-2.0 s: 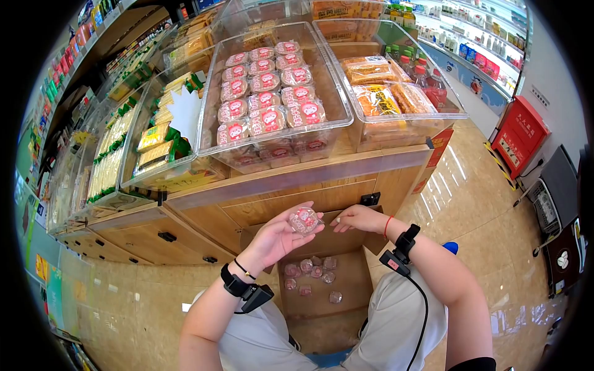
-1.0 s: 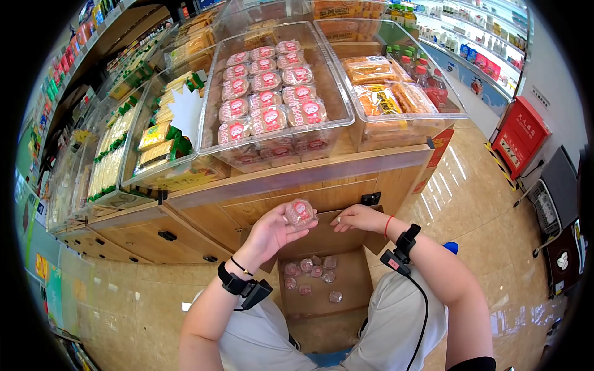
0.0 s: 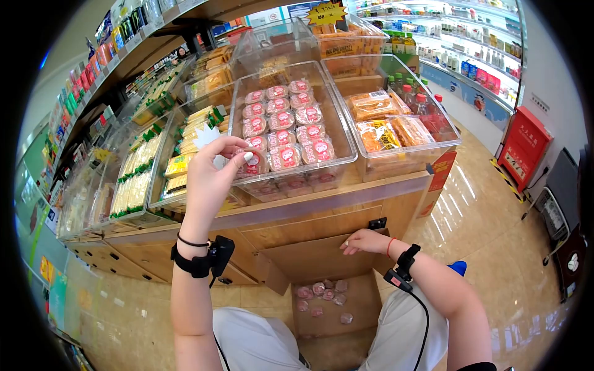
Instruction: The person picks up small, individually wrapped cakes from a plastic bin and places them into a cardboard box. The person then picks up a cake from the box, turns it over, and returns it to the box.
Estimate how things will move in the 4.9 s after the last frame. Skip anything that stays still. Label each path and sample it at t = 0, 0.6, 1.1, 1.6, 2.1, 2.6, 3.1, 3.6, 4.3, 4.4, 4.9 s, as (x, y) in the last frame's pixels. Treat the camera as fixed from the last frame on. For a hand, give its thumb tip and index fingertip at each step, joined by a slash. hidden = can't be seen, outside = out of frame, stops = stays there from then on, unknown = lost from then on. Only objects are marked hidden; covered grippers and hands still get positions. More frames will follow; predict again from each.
round pink-label wrapped cake: (303, 292) (303, 292) (303, 292) (302, 291) (302, 290) (312, 292) (323, 293) (337, 295) (307, 242) stops
left hand: (245, 155)/(242, 148) (243, 158)/(247, 151) (290, 226)/(297, 228) (327, 300)/(327, 294) (307, 300)/(306, 289) (320, 313)/(317, 308) (313, 320)/(309, 319) (345, 297)/(344, 300) (294, 249)/(314, 229) (295, 250)/(314, 229) (295, 241)/(315, 229)

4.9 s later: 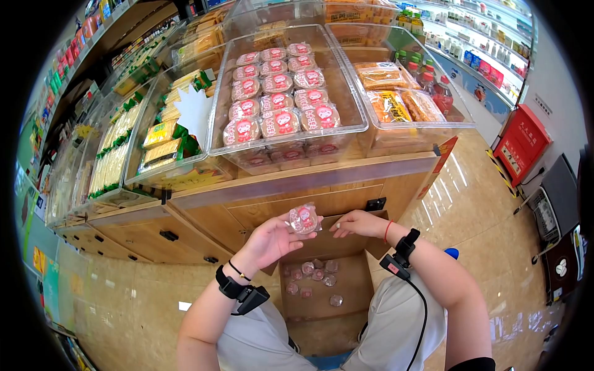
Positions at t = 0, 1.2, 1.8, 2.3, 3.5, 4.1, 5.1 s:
round pink-label wrapped cake: (303, 219) (228, 117) (241, 104) stops
round pink-label wrapped cake: (292, 288) (292, 288) (292, 288) (292, 288) (293, 287) hidden (340, 235)
left hand: (288, 222)/(310, 208) (220, 131)/(215, 106) (228, 100)/(230, 90) (226, 94)/(239, 79) (304, 295)/(303, 288) (297, 298)/(297, 295) (341, 241)/(349, 236)

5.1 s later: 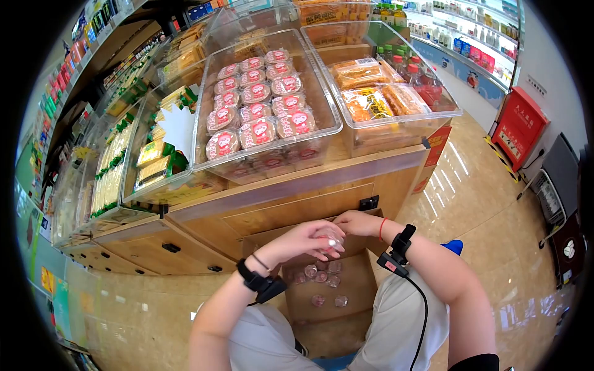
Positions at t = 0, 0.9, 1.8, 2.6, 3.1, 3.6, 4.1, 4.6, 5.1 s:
round pink-label wrapped cake: (328, 237) (313, 233) (307, 231) (311, 226) (312, 223) (313, 220) (313, 222) (312, 228) (322, 237)
left hand: (332, 243)/(341, 237) (299, 227)/(322, 220) (294, 222)/(312, 220) (304, 238)/(315, 213) (311, 238)/(312, 212) (296, 222)/(314, 212) (298, 228)/(309, 211) (305, 229)/(308, 215) (309, 242)/(313, 229)

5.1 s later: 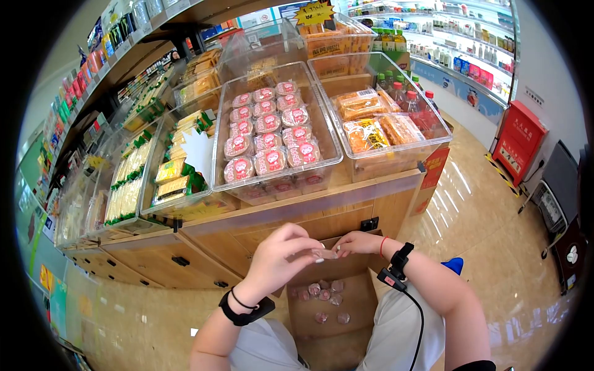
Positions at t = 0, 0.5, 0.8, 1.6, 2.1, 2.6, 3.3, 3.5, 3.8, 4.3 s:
round pink-label wrapped cake: (325, 253) (254, 135) (263, 136) stops
left hand: (313, 257)/(317, 245) (246, 144)/(242, 129) (254, 141)/(252, 129) (260, 145)/(268, 129) (257, 143)/(268, 129) (338, 293)/(342, 291) (320, 318)/(313, 305) (332, 313)/(331, 296) (339, 321)/(345, 309) (343, 327)/(347, 319)

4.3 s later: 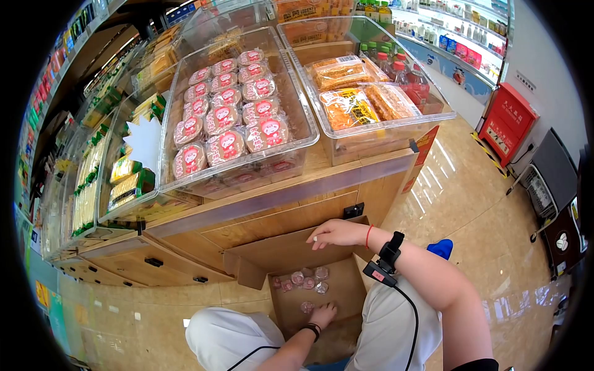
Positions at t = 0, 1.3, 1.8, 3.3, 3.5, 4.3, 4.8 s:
round pink-label wrapped cake: (330, 308) (299, 249) (298, 247) (289, 252) (293, 256) (232, 107) (264, 104)
left hand: (331, 317)/(334, 309) (275, 250)/(293, 226) (283, 257)/(289, 225) (283, 269)/(281, 226) (295, 276)/(285, 229) (243, 131)/(226, 79) (260, 118)/(264, 91)

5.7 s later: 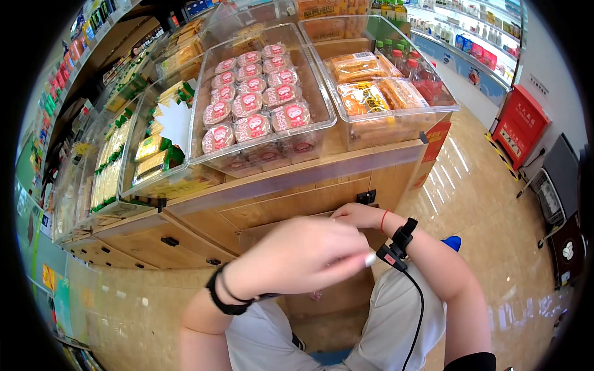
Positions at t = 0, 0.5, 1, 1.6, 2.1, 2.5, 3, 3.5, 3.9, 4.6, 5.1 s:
round pink-label wrapped cake: (307, 266) (306, 264) (305, 263) (303, 256) (299, 241) (290, 230) (291, 225) (292, 220) (291, 221) (241, 179) (215, 81)
left hand: (360, 254)/(350, 258) (317, 270)/(315, 263) (309, 276)/(309, 264) (329, 278)/(328, 273) (303, 246)/(316, 231) (286, 240)/(306, 213) (288, 233)/(305, 210) (286, 227)/(302, 207) (285, 220)/(299, 209) (221, 187)/(221, 161) (202, 83)/(200, 74)

